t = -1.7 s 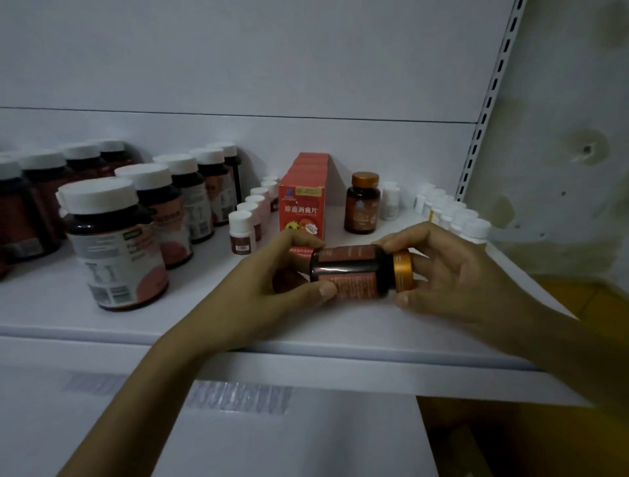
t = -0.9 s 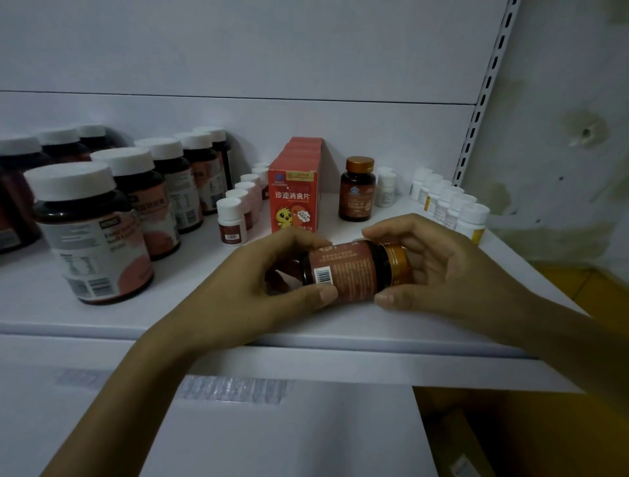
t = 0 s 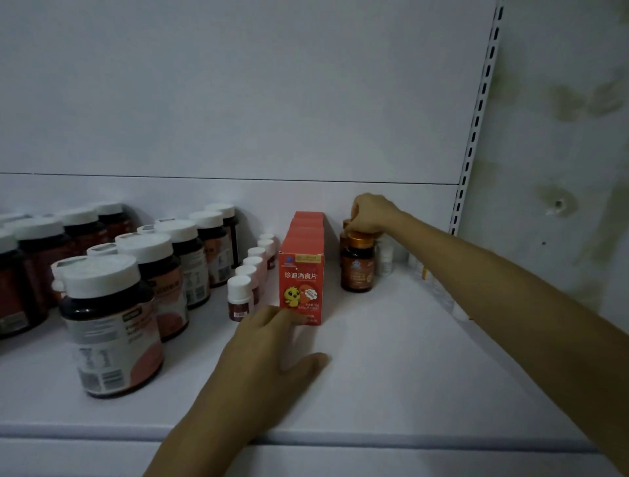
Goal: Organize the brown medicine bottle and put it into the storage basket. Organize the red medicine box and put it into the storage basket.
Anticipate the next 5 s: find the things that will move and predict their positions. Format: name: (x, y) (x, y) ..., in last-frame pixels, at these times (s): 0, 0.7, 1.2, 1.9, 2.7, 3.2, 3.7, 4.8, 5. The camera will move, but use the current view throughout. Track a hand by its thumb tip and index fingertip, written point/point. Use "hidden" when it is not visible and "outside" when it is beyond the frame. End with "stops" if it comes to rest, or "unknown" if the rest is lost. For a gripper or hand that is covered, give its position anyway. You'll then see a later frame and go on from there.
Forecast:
brown medicine bottle with gold cap: (347, 239) (360, 252) stops
red medicine box with yellow chick: (302, 285) (302, 285) (309, 288) (314, 305) (310, 289) (305, 295) (303, 312) (301, 299) (313, 293)
red medicine box with yellow chick: (306, 233) (306, 233) (306, 233) (306, 233) (306, 233) (306, 233) (306, 233) (337, 208) (388, 197)
left hand: (333, 350)/(318, 303) (333, 358)/(315, 292) (320, 342)/(289, 315) (326, 339)/(294, 299) (315, 328)/(298, 257) (304, 324)/(306, 269) (325, 342)/(287, 254) (318, 323)/(291, 256) (318, 316)/(273, 242)
right hand: (341, 228)/(356, 218) (348, 226)/(369, 212) (312, 304)/(325, 256) (333, 303)/(330, 260) (350, 287)/(318, 275) (341, 288)/(306, 280) (311, 334)/(321, 281) (345, 208)/(356, 179) (409, 176)/(413, 161)

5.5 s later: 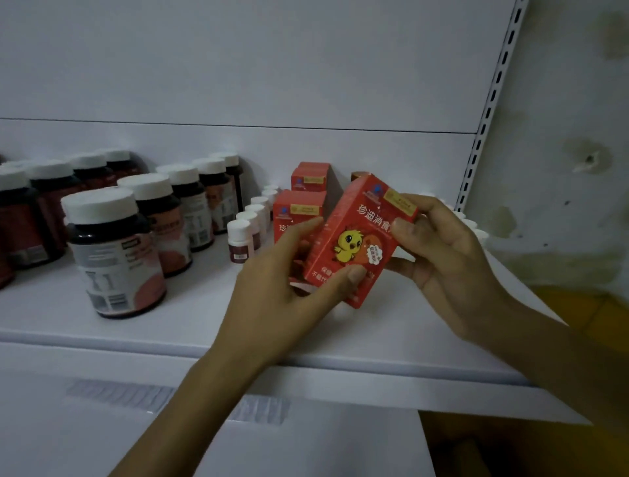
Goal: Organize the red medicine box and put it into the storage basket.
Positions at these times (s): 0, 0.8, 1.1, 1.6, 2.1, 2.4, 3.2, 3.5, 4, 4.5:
red medicine box with yellow chick: (360, 240) (364, 244) (375, 245) (362, 252) (359, 203) (317, 190) (308, 183) stops
red medicine box with yellow chick: (310, 180) (310, 180) (310, 180) (310, 180) (310, 180) (310, 180) (310, 180) (312, 177) (313, 95) (341, 208)
left hand: (361, 270)/(335, 215) (349, 295)/(336, 236) (362, 306)/(333, 210) (340, 273)/(332, 232) (325, 253)/(301, 197) (313, 267)/(299, 196) (319, 254)/(307, 183) (303, 217)/(276, 167) (279, 208)/(266, 165) (309, 235)/(303, 168)
right hand: (380, 230)/(385, 206) (383, 275)/(366, 188) (395, 288)/(378, 203) (370, 297)/(387, 173) (364, 210)/(372, 154) (324, 226)/(316, 173) (348, 170)/(338, 153) (277, 164)/(319, 162) (323, 61)/(347, 74) (398, 225)/(393, 176)

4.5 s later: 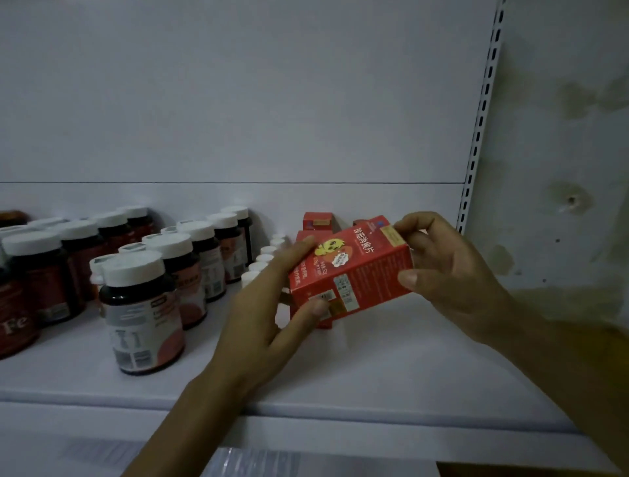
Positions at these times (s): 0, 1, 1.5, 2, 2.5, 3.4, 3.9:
red medicine box with yellow chick: (351, 269) (372, 301) (353, 279) (333, 172) (315, 221) (316, 228) (316, 228)
red medicine box with yellow chick: (317, 221) (317, 221) (317, 221) (317, 221) (317, 221) (317, 221) (311, 204)
left hand: (324, 295)/(316, 234) (351, 334)/(329, 258) (343, 319)/(320, 261) (332, 308)/(316, 251) (321, 306)/(315, 249) (320, 299)/(316, 248) (317, 292)/(310, 247)
right hand: (401, 282)/(393, 236) (392, 300)/(369, 246) (399, 268)/(366, 234) (334, 166)/(341, 131) (305, 223)/(308, 207) (313, 195)/(331, 199) (302, 179)/(321, 185)

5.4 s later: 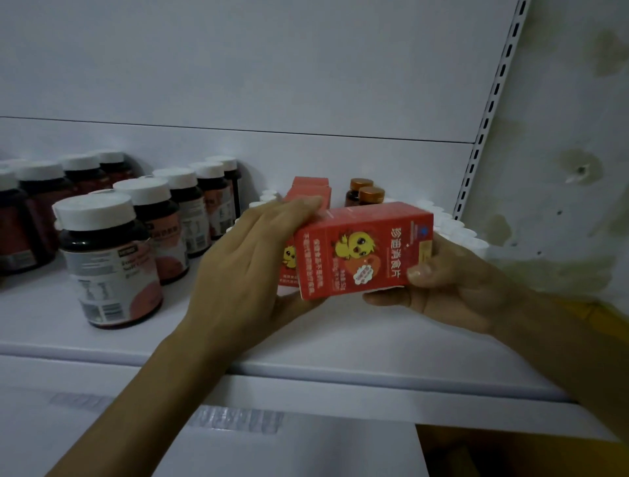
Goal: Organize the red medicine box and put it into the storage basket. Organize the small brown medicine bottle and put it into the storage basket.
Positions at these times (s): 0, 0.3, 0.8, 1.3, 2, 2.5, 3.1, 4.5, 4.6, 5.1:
red medicine box with yellow chick: (363, 250) (362, 253) (364, 268) (366, 260) (343, 112) (313, 170) (310, 175) hidden hidden (219, 198)
small white bottle with brown label: (235, 236) (235, 236) (235, 236) (235, 236) (235, 236) (235, 236) (235, 236) hidden hidden (234, 273)
left hand: (345, 273)/(311, 194) (343, 272)/(317, 208) (337, 294)/(322, 215) (352, 299)/(341, 216) (322, 261)/(311, 207) (318, 260)/(312, 207) (303, 250)/(311, 206) (131, 235)/(151, 217) (103, 246)/(124, 228) (128, 346)/(163, 310)
right hand: (410, 274)/(358, 225) (424, 227)/(355, 232) (406, 278)/(359, 232) (408, 255)/(356, 225) (348, 111)/(364, 85) (307, 175)/(316, 167) (317, 171)/(306, 171) (194, 207)/(215, 211) (200, 222)/(227, 217) (239, 256)/(237, 244)

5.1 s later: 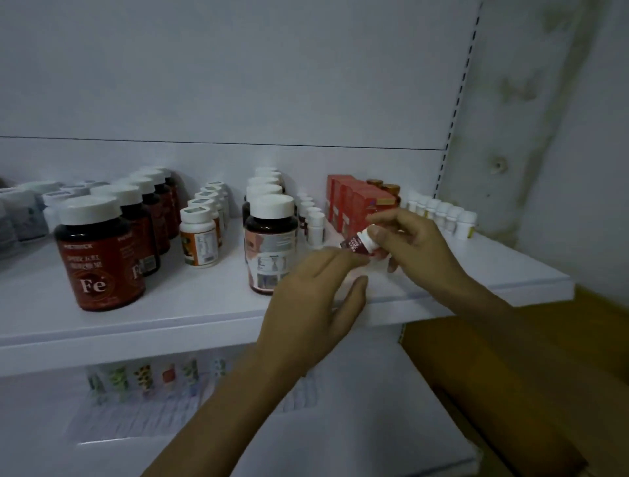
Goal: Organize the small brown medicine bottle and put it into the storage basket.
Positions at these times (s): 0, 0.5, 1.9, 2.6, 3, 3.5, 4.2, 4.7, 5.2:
small white bottle with brown label: (361, 243) (375, 247) (376, 262) (386, 208) (326, 243) stops
small white bottle with brown label: (316, 228) (316, 228) (316, 228) (316, 228) (315, 223) (314, 217) (381, 260) (372, 259) (368, 262)
left hand: (365, 278)/(365, 259) (374, 265)/(371, 247) (377, 272)/(382, 247) (383, 275)/(355, 277) (389, 279)/(359, 287) (382, 270)/(367, 253) (390, 277)/(373, 242) (375, 274)/(364, 238) (375, 276)/(369, 255)
right hand: (372, 229)/(365, 222) (392, 231)/(382, 240) (391, 259)/(381, 246) (388, 207)/(391, 183) (326, 233)/(320, 221) (303, 214)/(321, 204) (393, 236)/(398, 244) (384, 251)/(374, 249) (376, 256)/(370, 241)

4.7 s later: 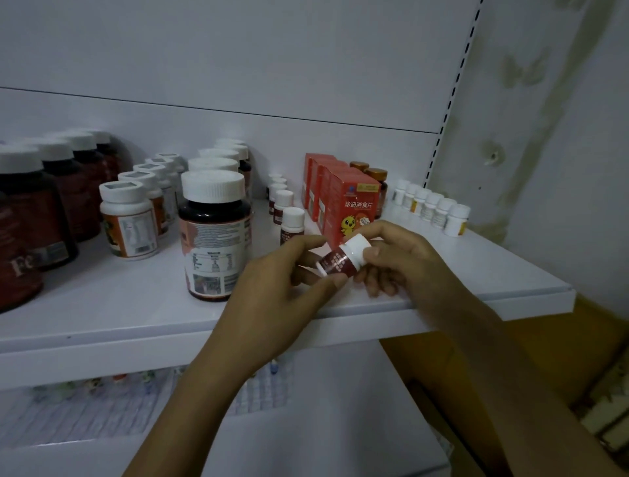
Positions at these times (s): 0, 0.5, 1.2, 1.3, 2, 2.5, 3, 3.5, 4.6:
small white bottle with brown label: (344, 258) (338, 261) (340, 263) (338, 265) (283, 138) (288, 206) stops
small white bottle with brown label: (283, 206) (283, 206) (283, 206) (283, 206) (283, 206) (283, 206) (279, 202) (276, 199) (352, 271)
left hand: (344, 279)/(335, 232) (344, 282)/(339, 254) (344, 279)/(338, 246) (344, 280)/(339, 248) (357, 283)/(320, 298) (354, 284)/(319, 297) (353, 283)/(318, 298) (348, 283)/(318, 300) (360, 287)/(337, 255)
right hand: (358, 249)/(347, 245) (347, 255)/(341, 235) (351, 263)/(341, 237) (349, 258)/(338, 235) (271, 131)/(278, 113) (274, 211)/(297, 199) (273, 212)/(296, 202) (268, 197)/(284, 184) (351, 258)/(333, 253)

